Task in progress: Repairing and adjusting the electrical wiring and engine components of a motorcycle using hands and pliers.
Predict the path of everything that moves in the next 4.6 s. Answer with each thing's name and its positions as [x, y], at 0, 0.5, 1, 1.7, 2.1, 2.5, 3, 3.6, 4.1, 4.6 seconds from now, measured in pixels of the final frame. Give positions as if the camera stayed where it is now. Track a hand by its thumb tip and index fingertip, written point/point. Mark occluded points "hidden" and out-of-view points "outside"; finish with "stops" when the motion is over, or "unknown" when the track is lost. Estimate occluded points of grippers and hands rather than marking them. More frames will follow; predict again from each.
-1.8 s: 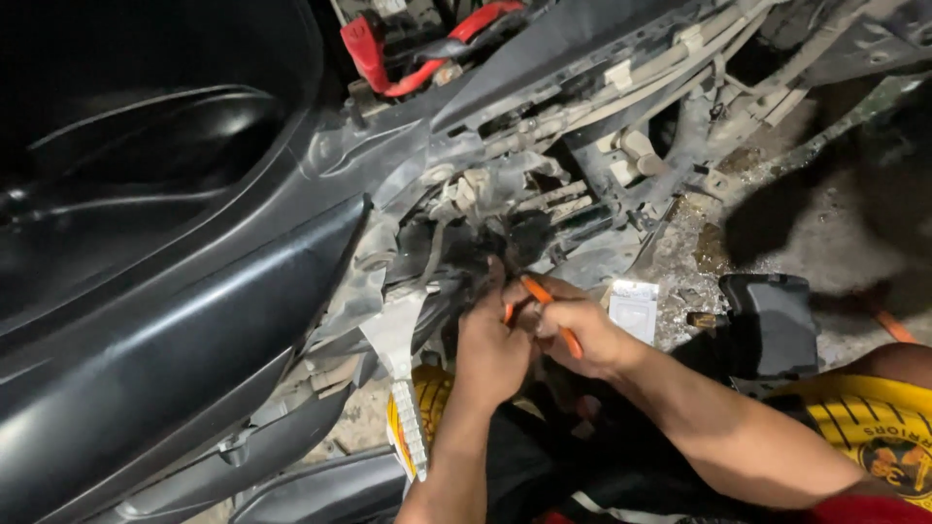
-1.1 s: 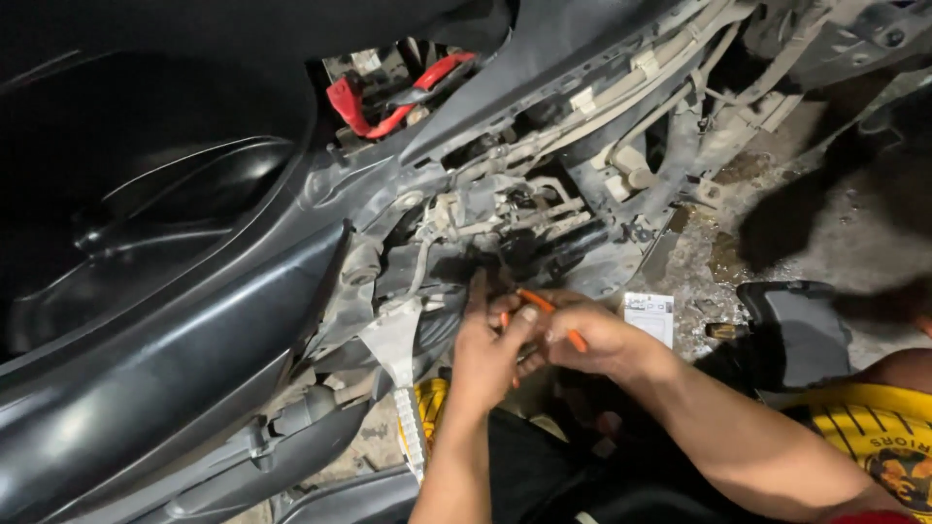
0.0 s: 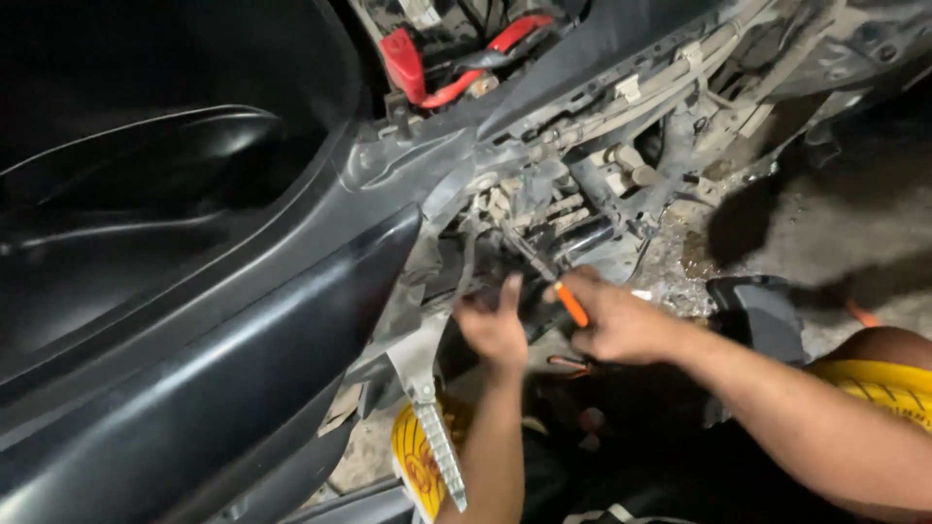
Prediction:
orange-handled long-nose pliers: [553, 284] [546, 289] [569, 296] [594, 352] [605, 376] stops
black taped wiring bundle: [525, 255] [525, 255] [525, 255] [525, 255] [552, 242] [558, 246] [553, 244] [542, 234] [556, 238] [536, 229]
left hand: [526, 285]/[493, 286] [575, 274]/[568, 267] [586, 315]/[580, 298] [565, 312]/[507, 267] [558, 309]/[524, 257] [572, 314]/[529, 266] [545, 276]/[543, 267] [519, 264]/[508, 262] [528, 252]/[517, 248] [663, 469]/[653, 436]
right hand: [577, 341]/[556, 303] [551, 339]/[545, 316] [597, 350]/[566, 313] [556, 272]/[550, 223] [531, 257]/[540, 220] [537, 259]/[540, 219] [534, 252]/[531, 221] [537, 244]/[532, 231] [583, 250]/[568, 217] [552, 241]/[547, 230]

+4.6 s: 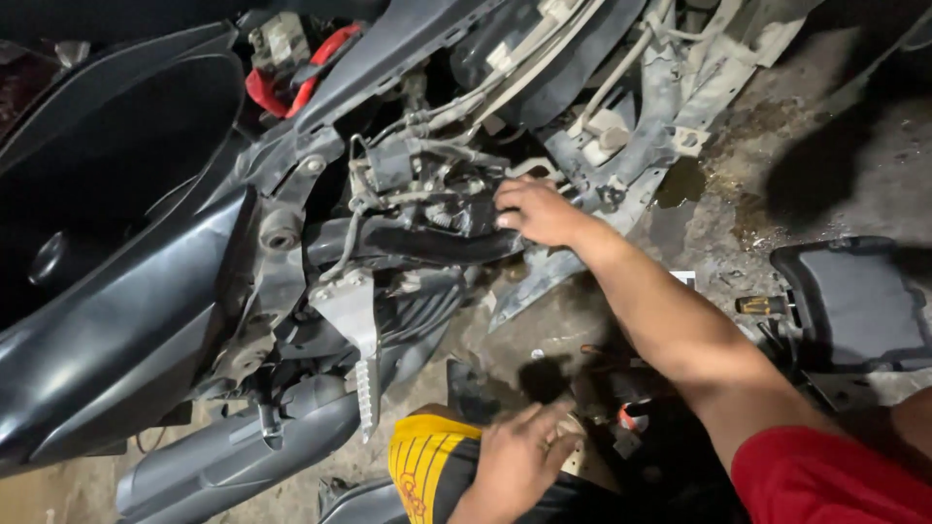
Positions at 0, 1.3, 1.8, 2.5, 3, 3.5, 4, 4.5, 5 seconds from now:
black zip tie: hidden outside outside [627, 200] [498, 210] [490, 206] [496, 234] [503, 253] [501, 257]
black taped wiring bundle: [473, 213] hidden hidden [444, 235] stops
right hand: [493, 222]/[496, 213] outside outside [659, 279]/[697, 272] [501, 195]/[494, 193] [483, 214]/[479, 211] [505, 221]/[502, 213] [515, 232]/[510, 232] [515, 241]/[510, 240]

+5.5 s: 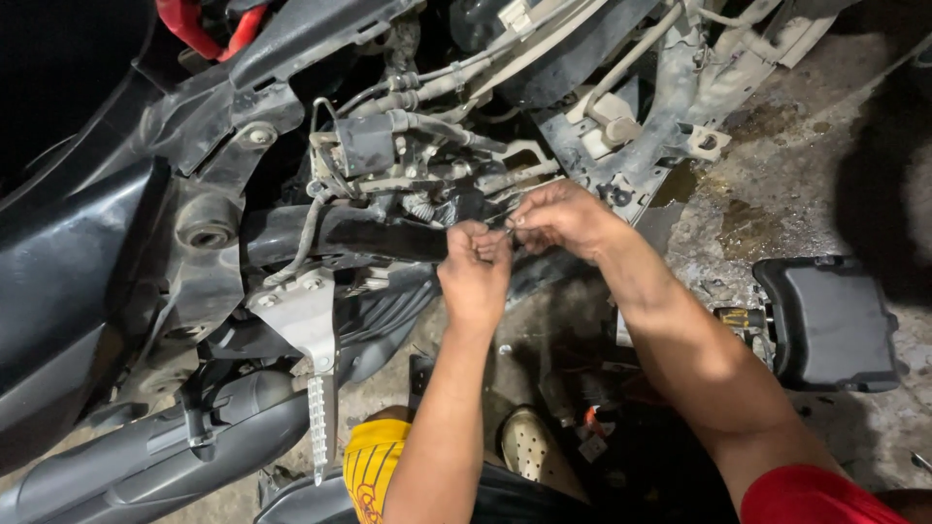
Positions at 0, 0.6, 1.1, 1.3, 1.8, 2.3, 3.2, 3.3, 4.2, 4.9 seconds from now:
left hand: [502, 242]/[483, 233] [504, 237]/[483, 228] [503, 250]/[502, 251] [504, 230]/[508, 230] [501, 218]/[509, 223] [504, 227]/[509, 227] [511, 262]/[520, 266] [512, 264]/[523, 270] [495, 261]/[498, 263] [503, 242]/[501, 253]
right hand: [516, 221]/[510, 217] [514, 226]/[507, 224] [507, 219]/[511, 224] [501, 224]/[512, 233] [513, 239]/[522, 245] [528, 238]/[527, 240] [494, 229]/[494, 232] [492, 230]/[492, 231] [490, 218]/[488, 216] [491, 218]/[496, 223]

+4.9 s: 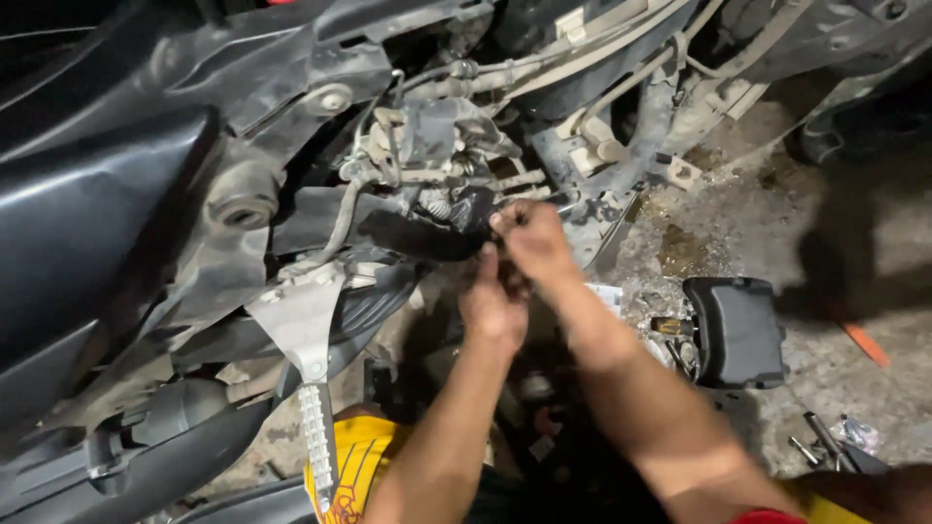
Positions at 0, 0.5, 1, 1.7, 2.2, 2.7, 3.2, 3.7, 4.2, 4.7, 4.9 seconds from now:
black zip tie: [494, 236] hidden hidden [477, 250] [489, 227] [487, 236] [479, 247] [487, 229] [486, 226] hidden hidden
red-handled cutters: hidden hidden [587, 394] [588, 410] [586, 233] [538, 200] [583, 231] [539, 216] [536, 213] [596, 357] [604, 359]
left hand: [491, 250]/[489, 261] outside/[594, 512] [639, 511]/[626, 492] [491, 261]/[476, 246] [491, 236]/[489, 229] [492, 248]/[494, 259] [502, 269]/[476, 253] [489, 234]/[488, 233] [485, 235]/[489, 240] [489, 306]/[463, 300] [462, 276]/[422, 232]
right hand: [491, 226]/[493, 231] [755, 339]/[764, 317] [593, 393]/[581, 378] [621, 438]/[611, 421] [544, 249]/[562, 251] [487, 226]/[498, 233] [535, 260]/[551, 264] [534, 259]/[552, 254] [527, 250]/[548, 249] [605, 369]/[602, 355] [608, 386]/[604, 376]

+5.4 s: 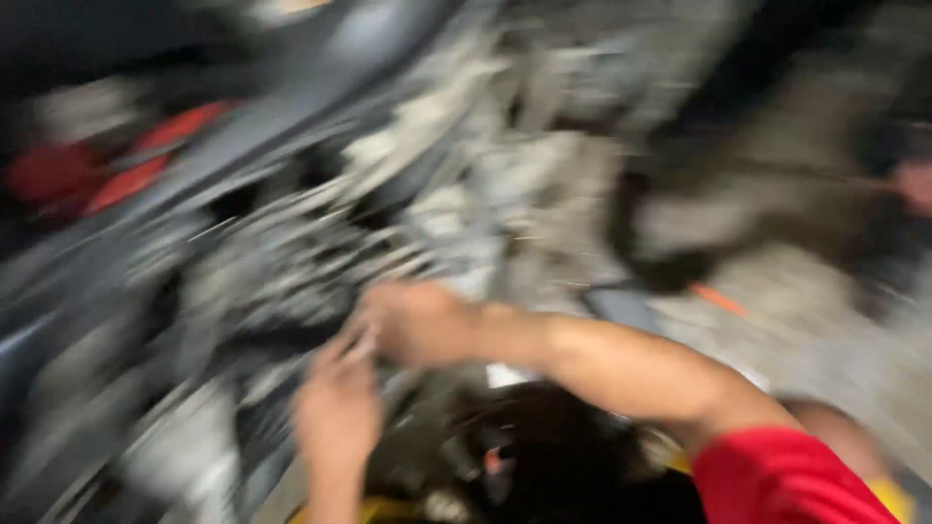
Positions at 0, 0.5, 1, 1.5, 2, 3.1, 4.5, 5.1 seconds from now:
black zip tie: hidden hidden [750, 244] [514, 263] [357, 276] [350, 296] [343, 302] [350, 299]
left hand: [363, 361]/[369, 346] [547, 315]/[543, 302] [548, 345]/[546, 330] [405, 370]/[386, 375] [358, 349]/[341, 328] [344, 301]/[349, 309] [333, 340]/[336, 323] [352, 321]/[362, 315]
right hand: [377, 342]/[371, 341] [884, 423]/outside [762, 275]/[761, 255] [569, 372]/[564, 363] [367, 276]/[373, 272] [345, 289]/[338, 287] [344, 286]/[343, 287] [339, 283]/[337, 286]

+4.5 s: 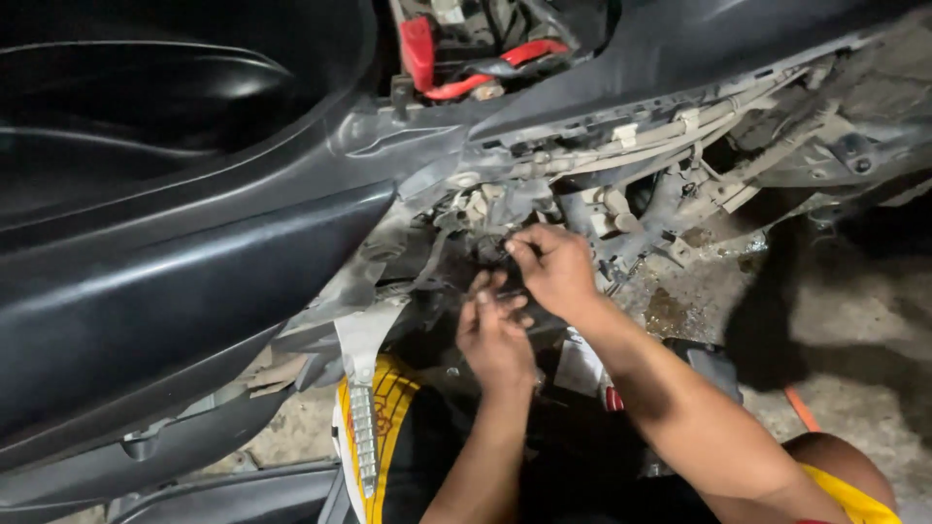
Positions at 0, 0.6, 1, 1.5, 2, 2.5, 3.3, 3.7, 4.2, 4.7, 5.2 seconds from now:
black zip tie: [502, 259] [506, 258] [510, 263] [506, 271] [502, 272] [497, 272] [497, 273] [504, 276] [507, 286] stops
left hand: [480, 289]/[485, 274] [491, 275]/[502, 274] [497, 275]/[503, 275] [491, 278]/[497, 277] [490, 275]/[498, 276] [488, 274]/[496, 284] [490, 272]/[501, 276] [499, 275]/[507, 279] [506, 286]/[512, 297] [503, 293]/[507, 299] [504, 304]/[510, 313]
right hand: [510, 245]/[510, 246] [513, 242]/[510, 244] [518, 252]/[523, 246] [509, 258]/[517, 250] [506, 270]/[501, 264] [497, 270]/[493, 260] [489, 275]/[487, 264] [498, 282]/[496, 271] [509, 287]/[505, 285] [508, 283]/[505, 291] [509, 262]/[502, 272]

